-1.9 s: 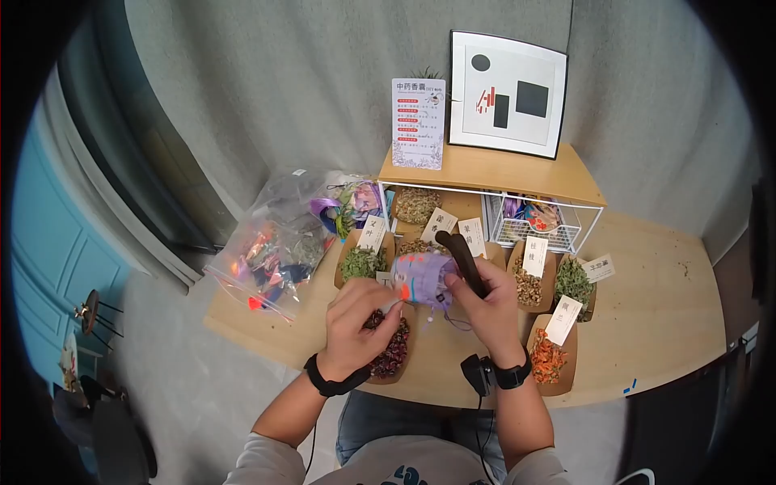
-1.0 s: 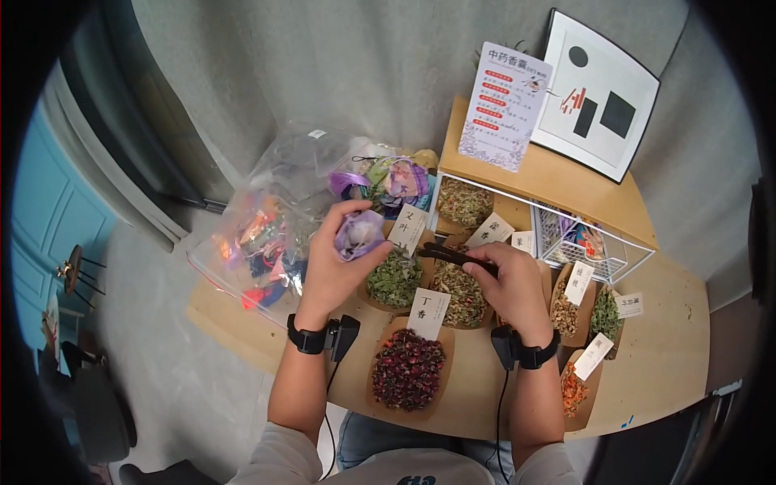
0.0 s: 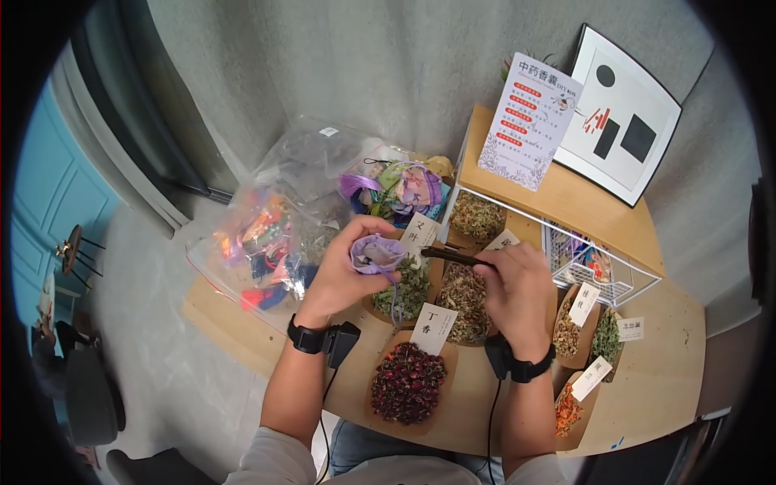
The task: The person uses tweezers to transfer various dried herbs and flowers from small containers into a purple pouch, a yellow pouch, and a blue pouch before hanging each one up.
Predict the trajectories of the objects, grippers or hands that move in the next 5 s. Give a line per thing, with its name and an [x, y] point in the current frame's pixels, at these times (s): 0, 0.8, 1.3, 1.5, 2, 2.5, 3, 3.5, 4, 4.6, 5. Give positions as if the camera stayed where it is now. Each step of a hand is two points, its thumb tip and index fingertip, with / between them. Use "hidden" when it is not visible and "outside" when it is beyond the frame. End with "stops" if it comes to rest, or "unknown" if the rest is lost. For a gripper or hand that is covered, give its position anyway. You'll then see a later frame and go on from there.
purple drawstring pouch: [377, 255] [362, 240] [357, 235] [362, 237] [355, 234] [364, 238] [368, 237] [367, 234] [385, 249] [370, 232] [372, 234]
dark wooden tweezers: [458, 257] [448, 269] [447, 277] [434, 285] [420, 293] [437, 285] [427, 293] [450, 268] [458, 246] [419, 284] [440, 285]
left hand: [393, 281]/[392, 231] [380, 256]/[377, 223] [381, 238]/[364, 213] [390, 248]/[368, 213] [382, 235]/[372, 221] [389, 241]/[382, 226] [392, 241]/[378, 228] [390, 257]/[375, 221] [406, 280]/[397, 233] [393, 255]/[387, 225] [394, 256]/[388, 227]
right hand: [482, 270]/[483, 261] [463, 275]/[466, 265] [463, 282]/[466, 276] [451, 288]/[453, 281] [436, 303]/[438, 290] [453, 291]/[457, 282] [437, 299]/[444, 293] [466, 276]/[474, 268] [476, 262]/[485, 251] [439, 294]/[438, 280] [458, 291]/[458, 282]

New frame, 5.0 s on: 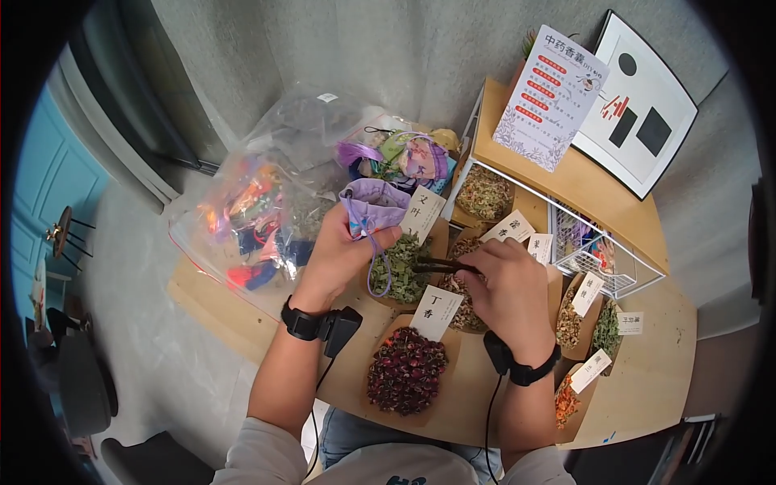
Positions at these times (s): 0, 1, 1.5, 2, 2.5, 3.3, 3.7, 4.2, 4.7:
purple drawstring pouch: [375, 207] [377, 208] [377, 209] [379, 210] [378, 211] [377, 199] [368, 209] [397, 235] [396, 232]
dark wooden tweezers: [447, 267] [463, 250] [449, 263] [446, 272] [462, 260] [447, 265] [460, 249] [445, 238] [449, 238]
left hand: [399, 233]/[393, 200] [401, 236]/[394, 201] [402, 237]/[394, 199] [403, 237]/[393, 199] [404, 237]/[395, 201] [369, 224]/[381, 180] [392, 234]/[384, 200] [413, 262]/[416, 217] [408, 257]/[411, 212]
right hand: [466, 275]/[467, 265] [473, 264]/[480, 250] [459, 275]/[465, 263] [457, 282]/[459, 270] [476, 263]/[482, 257] [466, 271]/[472, 264] [485, 258]/[490, 253] [477, 257]/[486, 244] [483, 258]/[493, 240]

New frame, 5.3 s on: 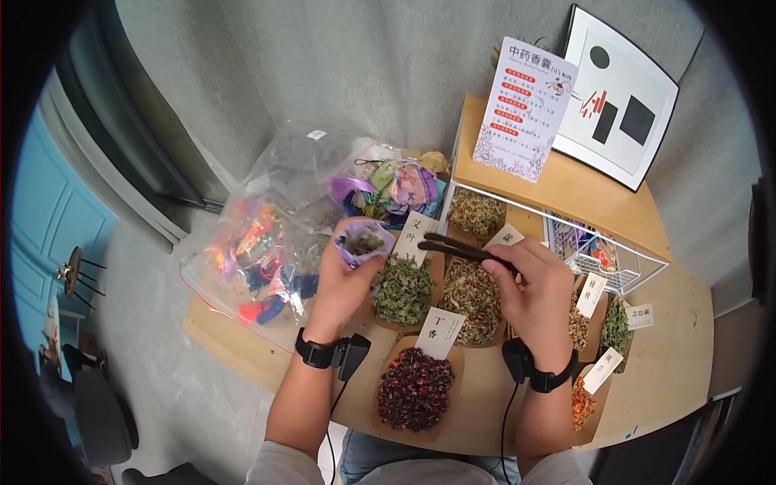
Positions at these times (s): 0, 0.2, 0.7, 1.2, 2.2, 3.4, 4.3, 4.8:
dark wooden tweezers: [466, 251] [466, 279] [453, 278] [451, 288] [469, 270] [456, 276] [453, 270] [447, 290]
right hand: [487, 269]/[495, 252] [475, 286]/[482, 272] [451, 289]/[458, 273] [440, 296]/[445, 281] [464, 272]/[463, 265] [445, 283]/[453, 272] [451, 265]/[451, 265] [439, 292]/[438, 288]

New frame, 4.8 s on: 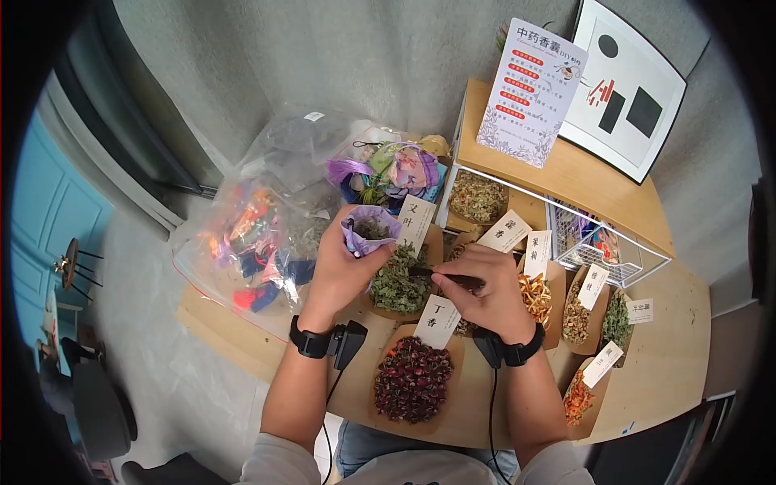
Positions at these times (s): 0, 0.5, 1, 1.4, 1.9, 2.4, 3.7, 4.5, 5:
purple drawstring pouch: [370, 230] [382, 241] [350, 220] [364, 226] [367, 227] [376, 235] [368, 229] stops
dark wooden tweezers: [447, 278] [485, 254] [462, 250] [458, 263] [451, 269] [480, 248] [454, 269] [447, 283] [461, 263]
left hand: [390, 246]/[381, 219] [387, 252]/[376, 223] [377, 232]/[363, 211] [387, 239]/[376, 213] [388, 242]/[377, 213] [387, 250]/[378, 222] [389, 242]/[379, 217] [393, 246]/[386, 221] [387, 246]/[379, 220]
right hand: [439, 279]/[438, 275] [478, 259]/[483, 246] [457, 252]/[459, 243] [448, 265]/[454, 258] [441, 270]/[446, 263] [482, 245]/[479, 238] [473, 277]/[468, 265] [462, 284]/[464, 276] [478, 270]/[480, 258]

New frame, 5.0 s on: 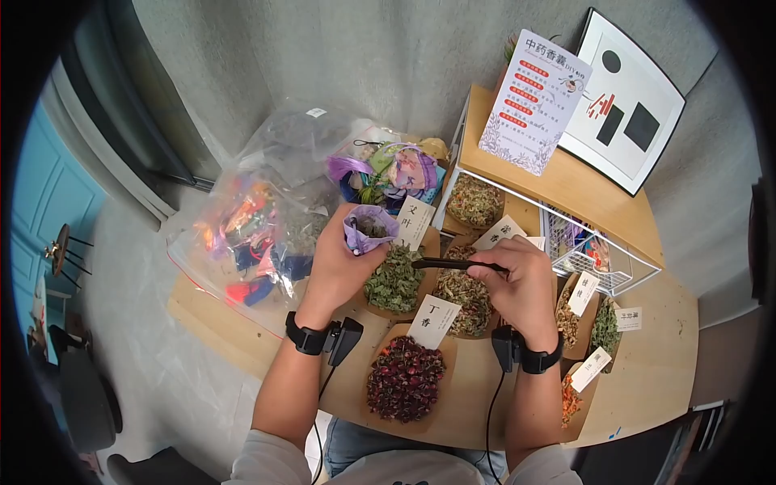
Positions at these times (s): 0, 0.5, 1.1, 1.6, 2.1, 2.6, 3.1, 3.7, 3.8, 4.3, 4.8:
purple drawstring pouch: [370, 229] [386, 244] [368, 228] [373, 231] [371, 231] [387, 250] [346, 219] [348, 224] [350, 225] [353, 225] [356, 227]
dark wooden tweezers: [458, 264] [441, 246] [452, 266] [437, 275] [462, 262] [434, 254] [422, 254] [416, 270] [428, 267] [437, 271] [437, 253]
left hand: [386, 245]/[379, 219] [397, 262]/[394, 233] [386, 241]/[379, 215] [393, 245]/[385, 220] [391, 247]/[381, 221] [400, 270]/[398, 237] [376, 233]/[373, 209] [383, 237]/[370, 216] [384, 238]/[371, 218] stops
right hand: [475, 272]/[477, 261] [466, 264]/[472, 249] [466, 271]/[469, 265] [453, 279]/[457, 275] [477, 269]/[480, 257] [455, 269]/[462, 255] [447, 267]/[444, 255] [443, 283]/[438, 270] [458, 279]/[453, 267] [457, 280]/[456, 270] [457, 266]/[457, 257]

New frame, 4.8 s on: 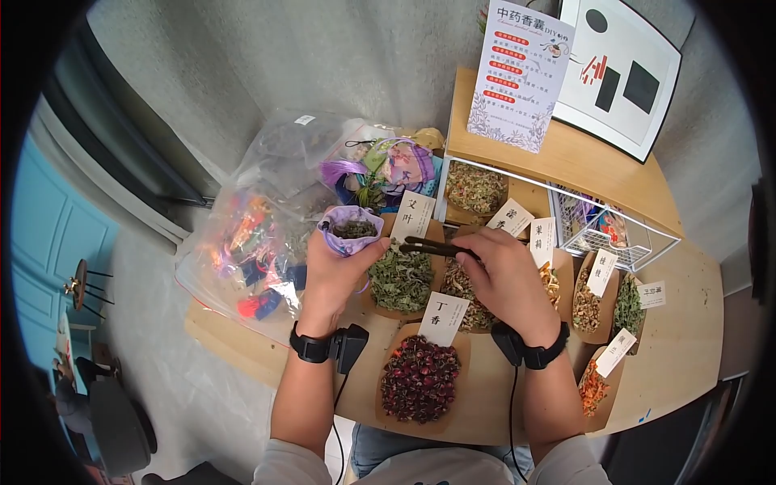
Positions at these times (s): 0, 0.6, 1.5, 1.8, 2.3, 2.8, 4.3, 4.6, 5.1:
purple drawstring pouch: [350, 230] [353, 231] [357, 233] [359, 233] [389, 254] [344, 225] [351, 230] [378, 247] [387, 260]
dark wooden tweezers: [438, 247] [451, 266] [444, 267] [448, 262] [431, 252] [453, 243] [447, 259] [448, 245] [423, 259]
left hand: [382, 241]/[370, 223] [385, 242]/[372, 227] [390, 244]/[376, 224] [386, 247]/[373, 224] [397, 271]/[392, 235] [374, 244]/[365, 211] [377, 247]/[363, 220] [392, 262]/[383, 231] [400, 281]/[399, 236]
right hand: [460, 260]/[459, 249] [469, 271]/[468, 263] [463, 273]/[460, 259] [469, 264]/[470, 258] [459, 261]/[461, 248] [472, 253]/[474, 241] [468, 261]/[469, 256] [481, 254]/[483, 242] [464, 275]/[465, 258]

